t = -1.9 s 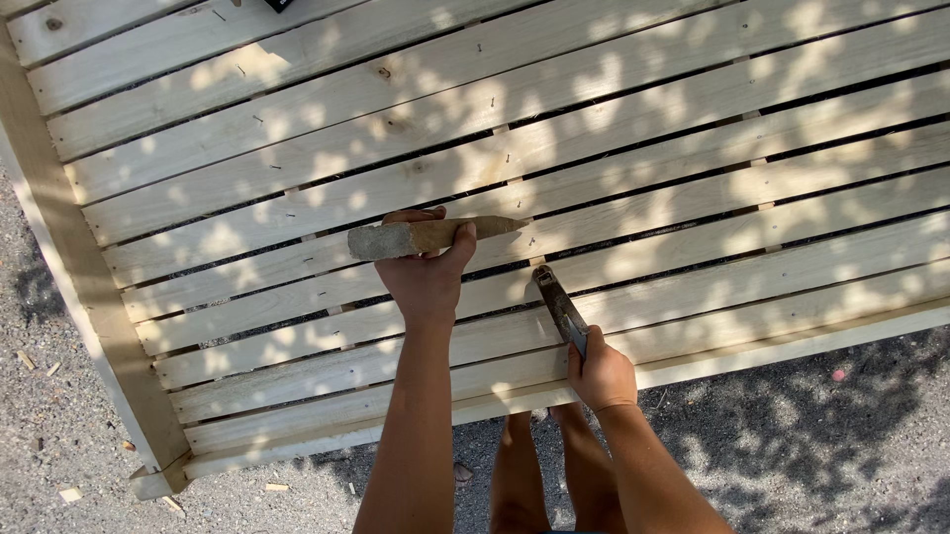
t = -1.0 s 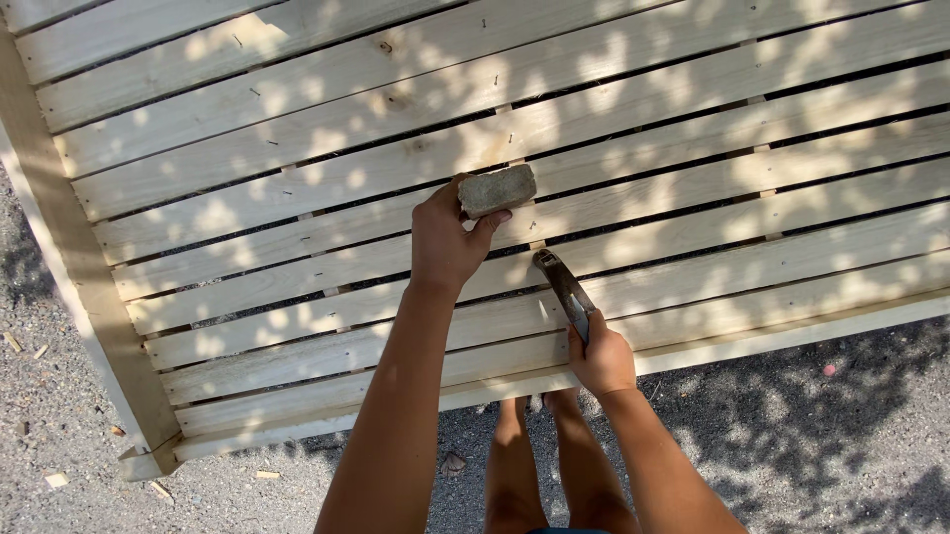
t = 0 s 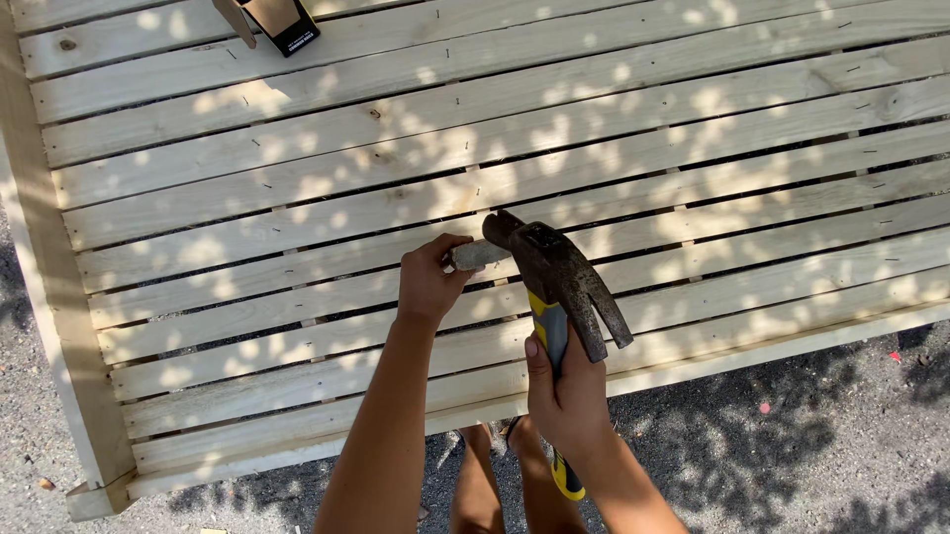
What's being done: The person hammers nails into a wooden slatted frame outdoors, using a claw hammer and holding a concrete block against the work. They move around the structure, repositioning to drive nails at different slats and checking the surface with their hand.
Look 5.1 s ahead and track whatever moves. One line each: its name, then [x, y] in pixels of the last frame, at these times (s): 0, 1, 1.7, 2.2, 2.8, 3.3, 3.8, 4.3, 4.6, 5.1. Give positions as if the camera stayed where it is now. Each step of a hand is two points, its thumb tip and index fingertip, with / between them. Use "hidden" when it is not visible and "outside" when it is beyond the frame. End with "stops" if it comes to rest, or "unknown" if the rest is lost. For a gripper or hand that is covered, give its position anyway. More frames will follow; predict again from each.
claw hammer with yellow and grey handle: [552, 319] [552, 288] [555, 310] [549, 314] [560, 318] [580, 312] [577, 359] [579, 333] [576, 279] [589, 316]
tapered wooden wedge block: [478, 255] [474, 244] [474, 252] [473, 254] [469, 259] [488, 253] [492, 254] [448, 275] [458, 292] [466, 270]
left hand: [478, 264]/[470, 242] [479, 258]/[469, 237] [481, 262]/[471, 240] [470, 263]/[470, 238] [459, 268]/[460, 243] [466, 263]/[469, 236] [465, 273]/[469, 244] [438, 291]/[445, 255] [461, 305]/[452, 269] [452, 278]/[458, 252]
right hand: [533, 338]/[543, 316] [535, 302]/[548, 316] [552, 324]/[567, 315] [532, 330]/[550, 342] [552, 340]/[545, 345] [566, 328]/[572, 344] [560, 371]/[566, 374] [553, 333]/[561, 329] [558, 288]/[565, 304] [568, 329]/[571, 340]

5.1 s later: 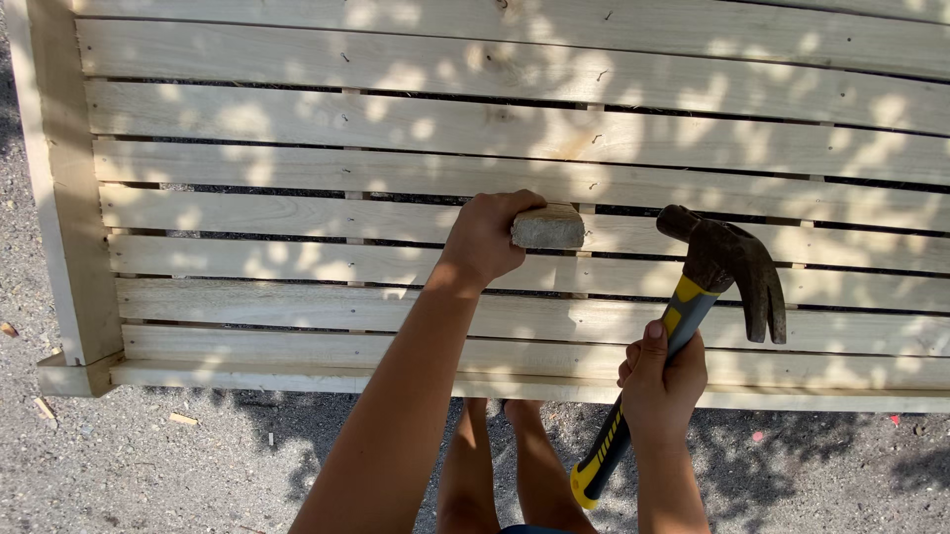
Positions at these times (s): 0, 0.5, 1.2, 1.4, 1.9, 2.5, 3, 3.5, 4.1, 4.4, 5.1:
claw hammer with yellow and grey handle: [681, 319] [663, 317] [610, 316] [662, 285] [665, 311] [609, 301] [648, 316] [625, 299] [625, 312] [619, 311] [612, 313]
tapered wooden wedge block: [548, 227] [583, 213] [573, 211] [569, 214] [572, 218] [567, 227] [515, 256] [516, 289] [487, 256] stops
left hand: [528, 232]/[545, 204] [547, 223]/[560, 204] [534, 222]/[548, 199] [532, 224]/[548, 200] [530, 233]/[552, 204] [526, 234]/[546, 206] [483, 249]/[491, 230] [491, 298]/[501, 288] [484, 321]/[474, 273] [552, 311]/[542, 259] [558, 291]/[560, 241]
right hand: [653, 326]/[648, 338] [636, 340]/[642, 338] [589, 315]/[605, 311] [634, 297]/[632, 313] [633, 318]/[632, 329] [592, 304]/[601, 311] [619, 308]/[624, 315] [611, 301]/[620, 309] [610, 313]/[625, 320] [606, 310]/[624, 311] [601, 314]/[619, 313]

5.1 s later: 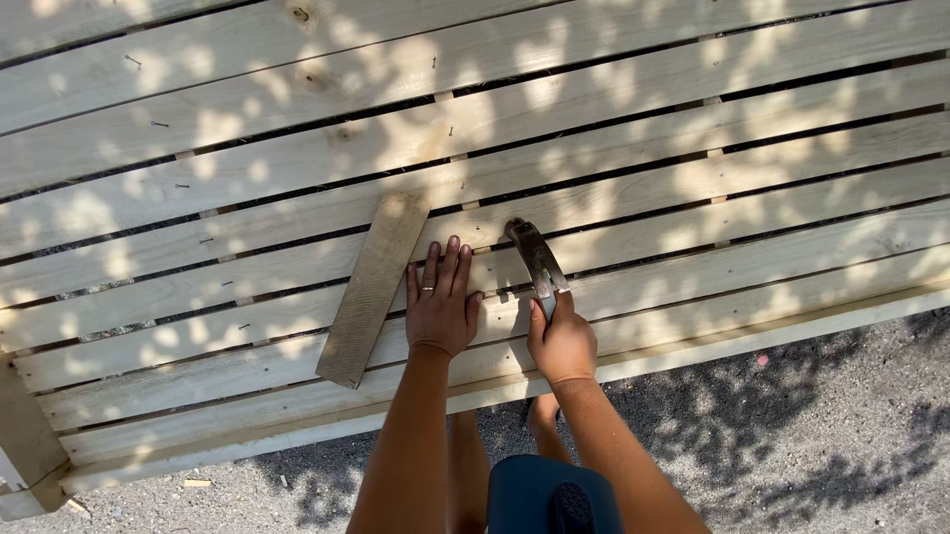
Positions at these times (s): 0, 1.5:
claw hammer with yellow and grey handle: [545, 294] [554, 268]
left hand: [481, 286]/[468, 236] [446, 346]/[412, 302]
right hand: [531, 299]/[554, 290] [539, 272]/[561, 274]

